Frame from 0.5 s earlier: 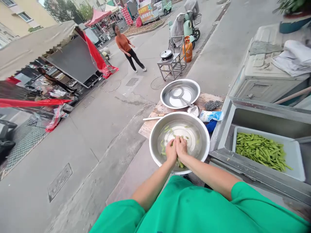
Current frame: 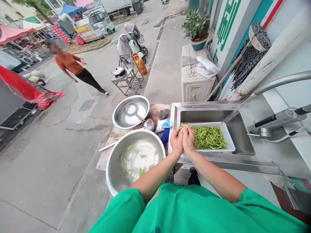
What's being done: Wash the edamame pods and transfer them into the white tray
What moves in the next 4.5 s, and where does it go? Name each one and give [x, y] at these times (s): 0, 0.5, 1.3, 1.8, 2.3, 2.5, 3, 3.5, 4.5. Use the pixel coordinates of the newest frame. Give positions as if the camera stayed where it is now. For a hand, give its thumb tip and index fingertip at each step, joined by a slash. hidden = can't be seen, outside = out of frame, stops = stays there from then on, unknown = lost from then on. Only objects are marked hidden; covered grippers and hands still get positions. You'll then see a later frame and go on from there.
handful of green edamame pods: [131, 162] [131, 162] [131, 162] [128, 176] [123, 170] [111, 180] [106, 194] [108, 181] [125, 161]
left hand: [181, 131]/[182, 129] [171, 130]/[173, 127] [138, 150]/[140, 149] [138, 158]/[135, 157] [133, 160]/[136, 163] [123, 165]/[126, 163] [118, 180]/[122, 171] [120, 174]/[122, 164] [133, 157]/[132, 158]

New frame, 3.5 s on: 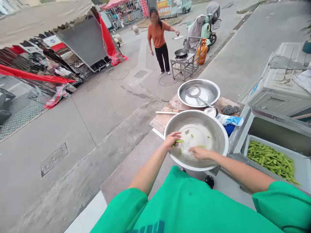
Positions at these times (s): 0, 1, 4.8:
handful of green edamame pods: [177, 142] [204, 136] [191, 151]
left hand: [180, 143]/[181, 136] [200, 136]/[198, 136] [192, 144]/[191, 149]
right hand: [195, 155]/[188, 154] [201, 133]/[197, 135] [194, 144]/[192, 141]

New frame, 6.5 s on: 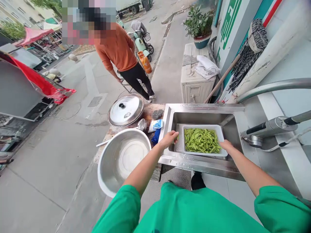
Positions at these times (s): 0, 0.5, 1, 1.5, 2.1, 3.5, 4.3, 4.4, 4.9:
white plastic tray: [204, 140] [201, 141] [200, 137] [173, 139] [170, 125] stops
left hand: [177, 133]/[177, 137] [183, 136]/[183, 138] [177, 133]/[175, 134] [150, 134]/[149, 131] [150, 115]/[147, 118] [154, 113]/[154, 112] [157, 112]/[155, 109] stops
right hand: [219, 142]/[220, 141] [219, 137]/[220, 139] [223, 130]/[222, 132] [197, 133]/[196, 136] [194, 125]/[192, 126] [179, 119]/[187, 114] stops

